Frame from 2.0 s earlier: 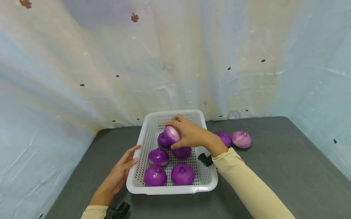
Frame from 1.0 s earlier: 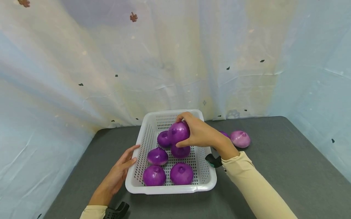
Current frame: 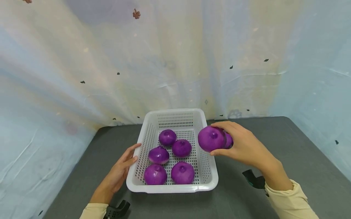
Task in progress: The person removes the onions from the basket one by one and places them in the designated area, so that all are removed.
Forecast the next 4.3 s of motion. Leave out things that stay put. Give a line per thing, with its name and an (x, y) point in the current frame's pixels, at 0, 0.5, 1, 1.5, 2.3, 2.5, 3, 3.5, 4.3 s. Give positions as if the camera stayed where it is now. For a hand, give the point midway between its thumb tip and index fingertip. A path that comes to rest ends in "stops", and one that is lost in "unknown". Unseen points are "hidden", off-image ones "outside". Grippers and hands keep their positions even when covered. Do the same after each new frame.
purple onion: (212, 139) (234, 145) (254, 134) (261, 130) (263, 135) (263, 137) stops
right hand: (209, 142) (231, 148) (253, 137) (260, 130) (262, 135) (262, 136) (261, 138) (261, 138) (257, 130)

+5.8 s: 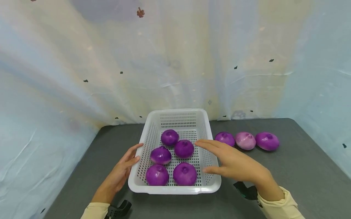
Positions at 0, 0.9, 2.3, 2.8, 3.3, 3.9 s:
large purple onion: (185, 175) (185, 175) (184, 173) (185, 169) (189, 164) (199, 160)
right hand: (197, 158) (181, 171) (181, 175) (182, 170) (187, 164) (198, 161)

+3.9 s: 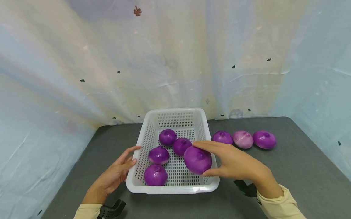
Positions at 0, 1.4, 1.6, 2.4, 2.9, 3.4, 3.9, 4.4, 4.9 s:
large purple onion: (197, 159) (255, 146) (257, 144) (275, 127) (281, 128) (283, 133) (282, 135) stops
right hand: (196, 161) (255, 149) (257, 144) (274, 126) (282, 125) (286, 131) (285, 134) (285, 134) (282, 125)

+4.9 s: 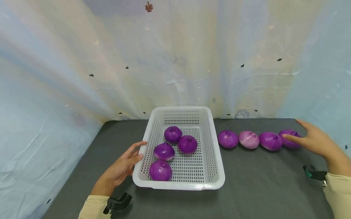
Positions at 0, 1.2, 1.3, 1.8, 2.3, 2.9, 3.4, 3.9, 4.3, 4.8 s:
dark purple onion: (187, 144) (187, 144) (187, 144) (187, 144) (187, 144) (187, 144) (187, 145) (187, 142) (192, 137) (202, 141)
right hand: (290, 127) (216, 130) (211, 131) (192, 132) (186, 140) (182, 144) (183, 145) (182, 142) (186, 137) (198, 141)

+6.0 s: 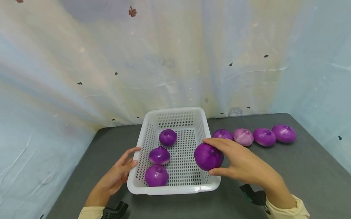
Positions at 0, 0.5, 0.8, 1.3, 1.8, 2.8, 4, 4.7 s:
dark purple onion: (209, 156) (211, 154) (218, 151) (233, 146) (234, 152) (230, 158) stops
right hand: (204, 158) (207, 156) (214, 152) (228, 147) (231, 154) (227, 158) (228, 155) (202, 132)

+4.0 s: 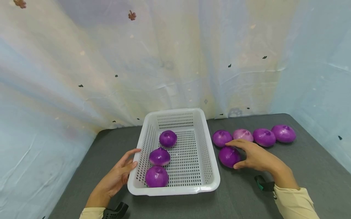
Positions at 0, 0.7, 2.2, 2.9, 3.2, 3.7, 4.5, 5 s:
small purple onion: (168, 139) (168, 139) (168, 139) (167, 139) (167, 139) (166, 138) (164, 126) (176, 130)
right hand: (228, 156) (201, 132) (158, 132) (161, 136) (162, 138) (160, 137) (159, 125) (170, 128)

